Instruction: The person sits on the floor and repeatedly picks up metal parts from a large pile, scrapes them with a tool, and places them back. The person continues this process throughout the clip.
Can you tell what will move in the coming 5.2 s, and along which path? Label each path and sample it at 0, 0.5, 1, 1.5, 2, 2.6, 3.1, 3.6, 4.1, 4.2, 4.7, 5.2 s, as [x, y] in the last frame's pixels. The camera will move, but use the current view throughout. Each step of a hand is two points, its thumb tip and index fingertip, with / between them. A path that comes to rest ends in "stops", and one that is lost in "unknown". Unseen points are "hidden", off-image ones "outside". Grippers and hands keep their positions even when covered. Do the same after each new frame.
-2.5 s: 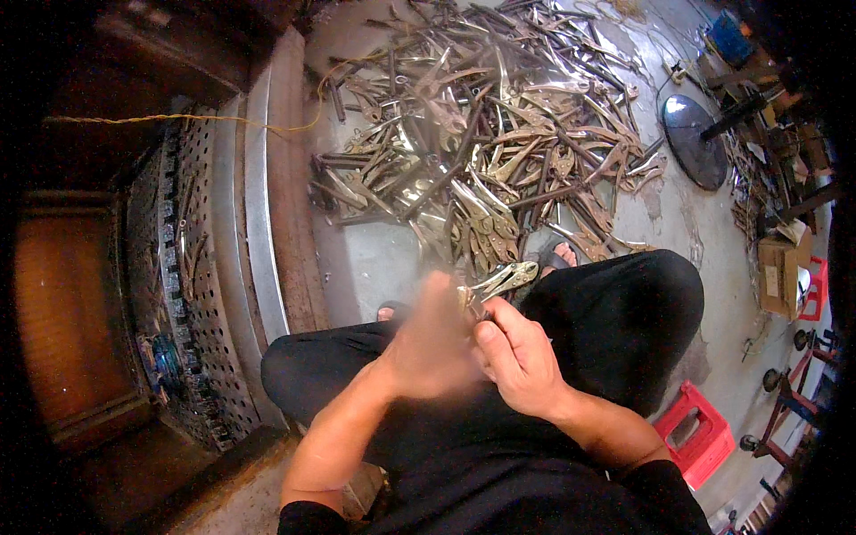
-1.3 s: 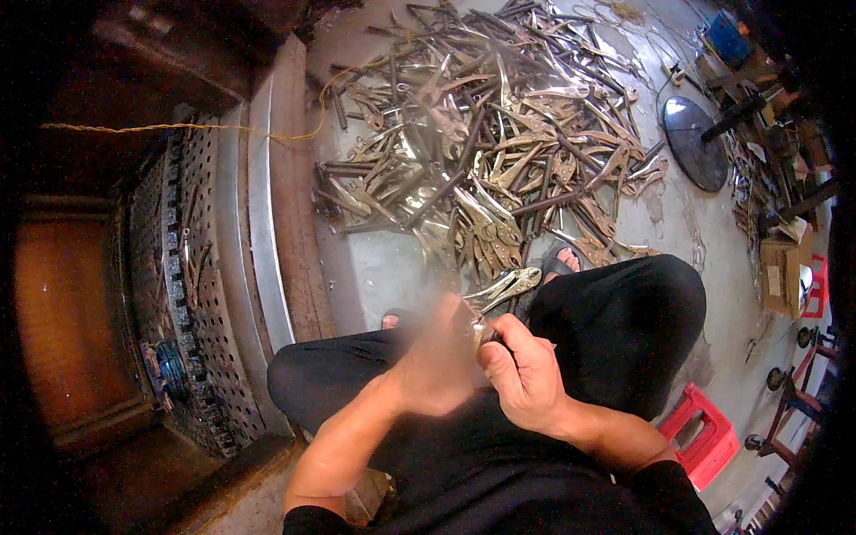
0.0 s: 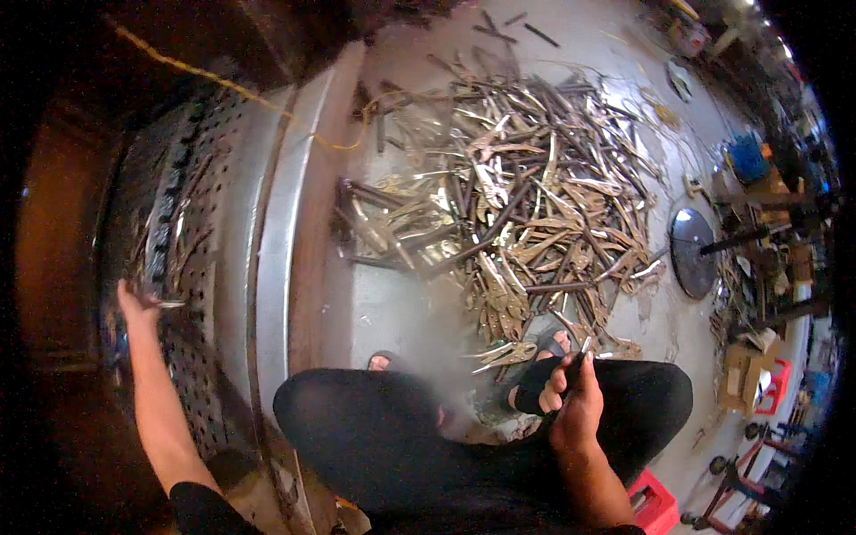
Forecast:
black-handled utility knife: [576, 368] [702, 371] [704, 381] [702, 380] [699, 378] [683, 378] [595, 373] [528, 389] [521, 399] stops
metal locking pliers: hidden hidden hidden [521, 132] [507, 143] [438, 203] [456, 412] [476, 420] [481, 433] [477, 433] [476, 431] [486, 422]
left hand: [123, 278]/[135, 274] [194, 237]/[189, 229] [475, 131]/[488, 114] [502, 133]/[508, 131] [492, 144]/[494, 132] [400, 144]/[429, 156] [457, 373]/[492, 361] [482, 407]/[503, 400] [502, 437]/[505, 397] [501, 436]/[503, 400] [492, 435]/[514, 404] [512, 420]/[513, 398]
right hand: [591, 355]/[569, 345] [711, 366]/[698, 360] [709, 364]/[699, 350] [704, 358]/[690, 344] [707, 379]/[692, 375] [698, 373]/[686, 359] [604, 375]/[579, 379] [527, 402]/[522, 395] [518, 413]/[521, 405] [517, 413]/[518, 403] [512, 409]/[506, 401] [516, 400]/[508, 402]

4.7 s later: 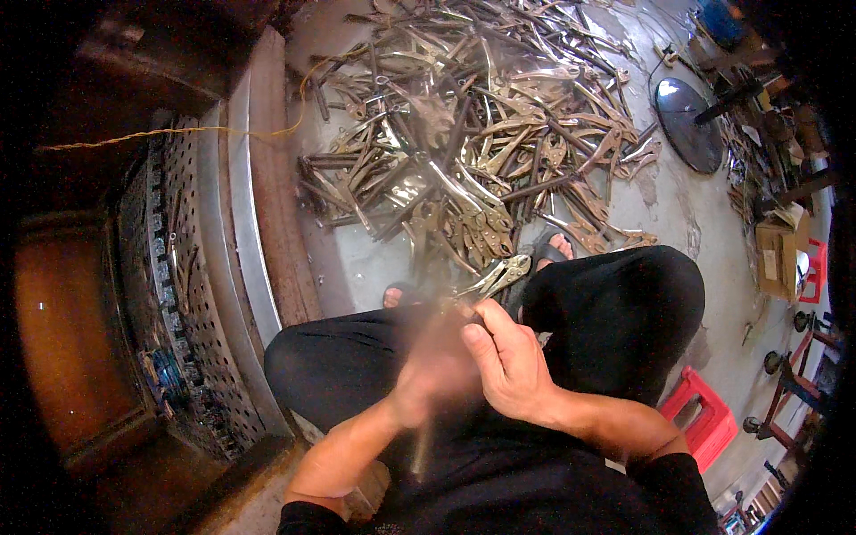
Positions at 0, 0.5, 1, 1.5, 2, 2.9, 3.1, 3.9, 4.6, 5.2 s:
black-handled utility knife: [471, 316] [477, 310] [549, 277] [498, 293] [481, 316] [506, 320] [512, 319] [567, 254] [567, 263] [526, 280]
metal locking pliers: [433, 358] [447, 346] [455, 316] [434, 286] [459, 312] [492, 313] [462, 296] hidden hidden hidden
metal locking pliers: hidden hidden hidden hidden hidden hidden hidden hidden [431, 237] [317, 277]
left hand: [448, 360]/[478, 321] [470, 341]/[478, 315] [474, 339]/[451, 289] [471, 344]/[474, 317] [475, 351]/[472, 311] [507, 347]/[476, 284] [454, 325]/[421, 264] [215, 240]/[213, 235] [427, 244]/[414, 237] [298, 231]/[353, 230]
right hand: [469, 327]/[468, 320] [473, 317]/[473, 320] [559, 262]/[533, 275] [503, 301]/[482, 304] [478, 335]/[473, 308] [507, 319]/[488, 305] [527, 286]/[499, 287] [581, 238]/[555, 245] [578, 247]/[554, 256] [536, 282]/[514, 290]

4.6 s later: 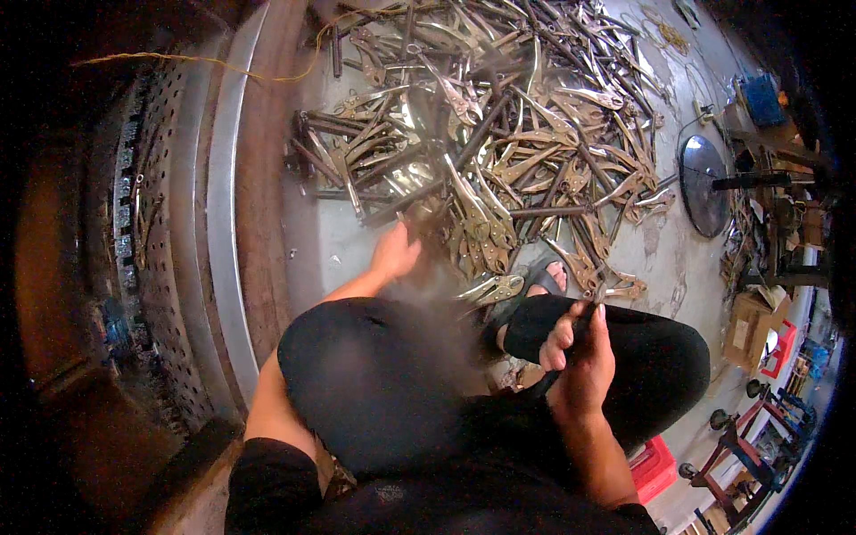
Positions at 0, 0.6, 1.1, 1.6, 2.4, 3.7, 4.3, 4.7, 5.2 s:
black-handled utility knife: [586, 318] [551, 337] [516, 367] [521, 361] [525, 359] [593, 344] [527, 367] [527, 378] [532, 373]
metal locking pliers: [425, 234] [326, 323] [453, 404] [460, 407] [461, 406] [460, 332] [512, 363] [511, 364] [532, 372]
left hand: [419, 241]/[406, 230] [315, 266]/[383, 256] [482, 415]/[492, 366] [495, 419]/[512, 350] [501, 427]/[505, 377] [475, 378]/[492, 328] [501, 387]/[536, 347] [495, 387]/[531, 347] [527, 397]/[566, 347]
right hand: [601, 305]/[574, 307] [562, 342]/[534, 344] [508, 386]/[505, 364] [515, 380]/[512, 362] [518, 375]/[518, 363] [603, 347]/[570, 344] [522, 378]/[509, 370] [516, 390]/[509, 371] [515, 386]/[496, 379]

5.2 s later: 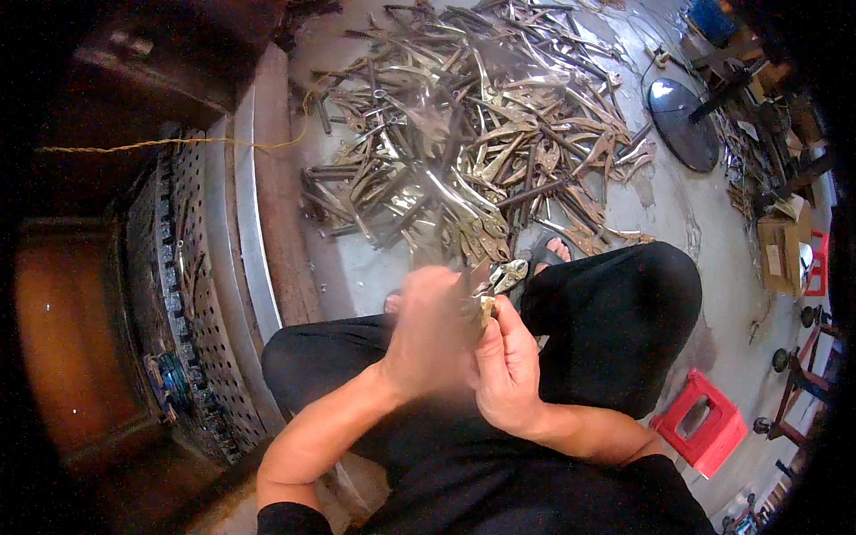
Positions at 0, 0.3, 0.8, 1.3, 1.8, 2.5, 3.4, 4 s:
black-handled utility knife: [491, 313] [517, 307] [515, 288] [507, 315] [499, 329] [535, 296] [537, 301] [527, 316]
metal locking pliers: [473, 302] [384, 258] [175, 341] hidden hidden hidden hidden hidden
left hand: [488, 334]/[485, 268] [400, 299]/[375, 245] [143, 326]/[154, 317] [199, 233]/[209, 223] [419, 145]/[420, 134] [525, 116]/[526, 99] [468, 149]/[461, 123] [449, 165]/[444, 145]
right hand: [473, 325]/[461, 326] [532, 280]/[500, 280] [535, 272]/[513, 282] [515, 298]/[492, 311] [503, 326]/[483, 328] [537, 300]/[521, 300] [540, 304]/[521, 311] [529, 316]/[511, 322]

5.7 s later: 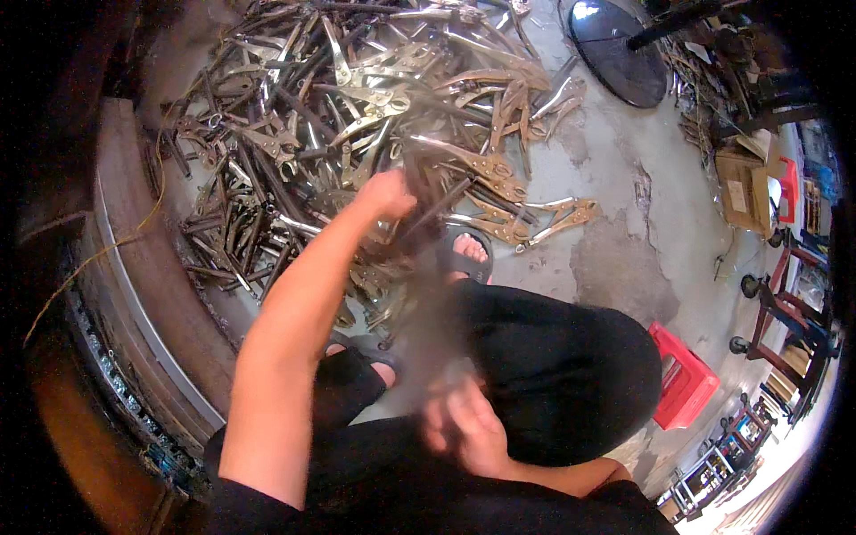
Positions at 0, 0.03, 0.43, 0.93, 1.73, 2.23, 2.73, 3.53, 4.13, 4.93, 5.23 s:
black-handled utility knife: [463, 377] [464, 379] [452, 373] [437, 392] [329, 433] [339, 432] [337, 447] [393, 421] [383, 427] [338, 443] [342, 449]
metal locking pliers: [409, 201] [408, 198] [305, 201] [195, 376] [276, 461] [315, 478] [322, 476] [279, 407] [251, 424] [327, 409] [334, 411]
left hand: [406, 189]/[401, 177] [410, 193]/[407, 180] [297, 228]/[304, 199] [187, 391]/[196, 324] [251, 468]/[306, 430] [308, 488]/[339, 434] [328, 498]/[331, 425] [298, 445]/[290, 393] [291, 463]/[302, 413] [336, 435]/[305, 396] [340, 428]/[305, 396]
right hand: [454, 395]/[436, 387] [454, 396]/[436, 387] [452, 392]/[435, 386] [442, 402]/[422, 403] [349, 455]/[343, 440] [344, 452]/[347, 432] [334, 463]/[337, 446] [362, 450]/[367, 414] [368, 432]/[363, 413] [339, 463]/[331, 433] [342, 467]/[334, 439]

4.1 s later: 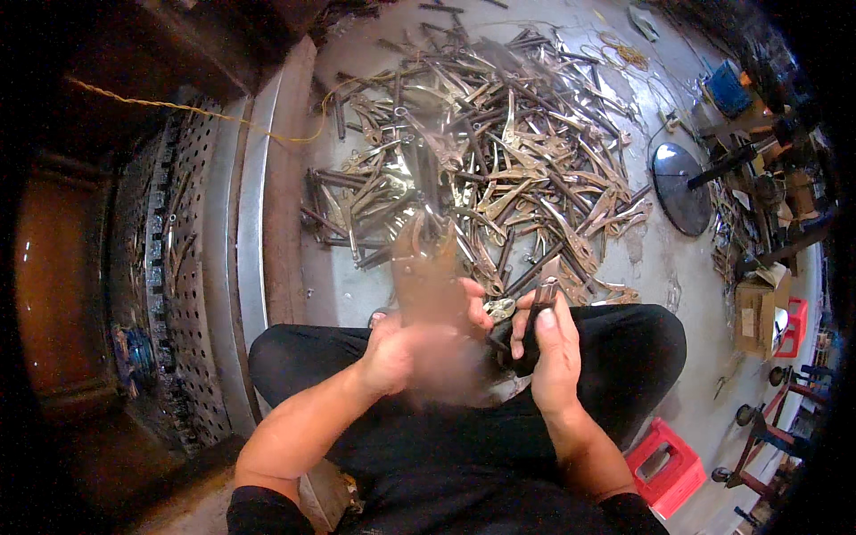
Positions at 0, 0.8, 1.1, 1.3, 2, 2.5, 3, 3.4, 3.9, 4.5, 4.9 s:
black-handled utility knife: [540, 310] [492, 324] [495, 328] [493, 330] [531, 315] [545, 297] [568, 290] [556, 303] [564, 318] stops
metal locking pliers: [428, 281] [469, 314] [470, 321] [473, 321] [295, 250] [134, 320] hidden hidden hidden hidden hidden
metal locking pliers: [440, 147] [440, 147] [440, 147] [440, 147] [440, 147] [440, 147] [440, 147] [441, 155] [432, 163] [390, 129] [371, 137]
left hand: [453, 322]/[478, 289] [452, 350]/[468, 290] [453, 350]/[466, 292] [462, 355]/[471, 297] [345, 305]/[317, 245] [96, 307]/[101, 314] [258, 184]/[250, 167] [424, 157]/[436, 144] [418, 168]/[425, 165] [373, 167]/[399, 137] [351, 165]/[367, 158]
right hand: [532, 309]/[522, 304] [487, 340]/[482, 321] [493, 340]/[485, 324] [490, 345]/[481, 327] [547, 305]/[517, 307] [556, 284]/[530, 283] [580, 286]/[559, 294] [564, 305]/[539, 314] [576, 313]/[551, 318] [578, 319]/[553, 324] [584, 315]/[560, 321]

